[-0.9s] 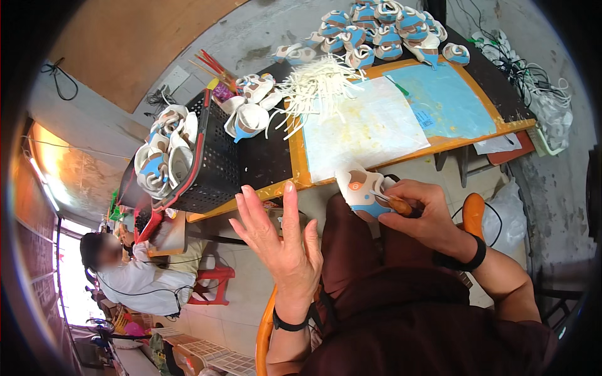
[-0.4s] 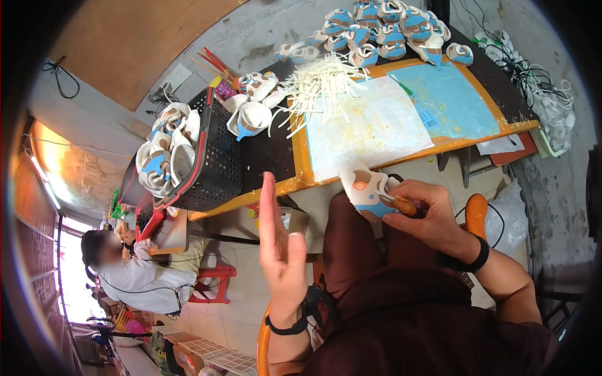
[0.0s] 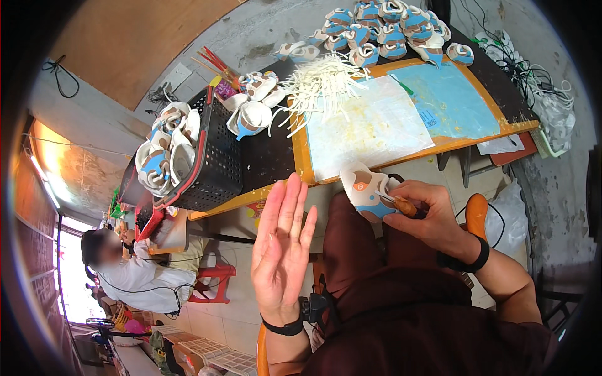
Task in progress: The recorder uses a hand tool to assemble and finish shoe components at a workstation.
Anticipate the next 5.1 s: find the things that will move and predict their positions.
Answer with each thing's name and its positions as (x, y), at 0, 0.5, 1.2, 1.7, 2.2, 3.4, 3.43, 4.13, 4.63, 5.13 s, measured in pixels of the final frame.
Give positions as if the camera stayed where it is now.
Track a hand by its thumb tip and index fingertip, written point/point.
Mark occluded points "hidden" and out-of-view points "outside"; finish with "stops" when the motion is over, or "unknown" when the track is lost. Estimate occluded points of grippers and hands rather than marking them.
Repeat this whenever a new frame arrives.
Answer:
white, blue and brown shoe upper: (368, 193) (368, 194) (366, 194) (366, 194) (366, 196) (325, 218) (326, 218) (344, 219) (352, 199) (370, 122)
awl with orange and purple handle: (402, 204) (402, 204) (400, 205) (400, 205) (402, 205) (453, 150) (457, 147) (451, 140) (389, 189) (396, 112)
left hand: (271, 235)/(276, 183) (272, 240)/(285, 237) (277, 233)/(279, 190) (233, 224)/(278, 183) (215, 226)/(269, 177) (316, 224)/(310, 200) (315, 224)/(312, 200) (330, 225)/(325, 203) (350, 189)/(349, 176) (309, 136)/(300, 119)
right hand: (389, 220)/(388, 200) (388, 220)/(387, 200) (388, 221)/(386, 200) (388, 221)/(387, 200) (389, 222)/(388, 200) (458, 126)/(415, 118) (463, 123)/(421, 112) (461, 129)/(428, 127) (376, 202)/(368, 200) (384, 122)/(402, 128)

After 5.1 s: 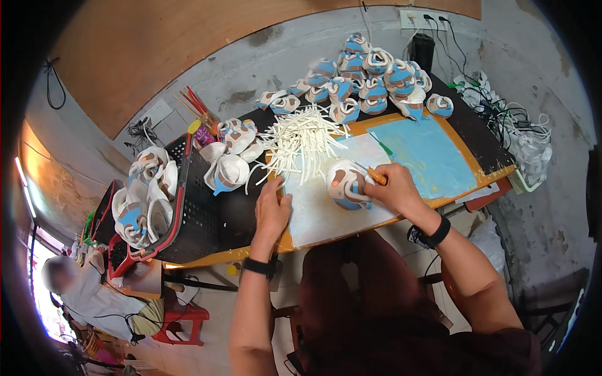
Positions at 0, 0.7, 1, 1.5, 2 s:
awl with orange and purple handle: (375, 175) (370, 210) (384, 207) (398, 190) (396, 190)
white shoelace: hidden (340, 236) (370, 205) (385, 204) (388, 201)
left hand: (287, 195)/(279, 177) (325, 217)/(327, 214) (360, 246)/(359, 238) (305, 343)/(303, 342) (316, 372)/(300, 368)
right hand: (363, 185)/(380, 190) (354, 212)/(354, 226) (366, 215)/(362, 223) (382, 197)/(379, 204) (383, 197)/(381, 202)

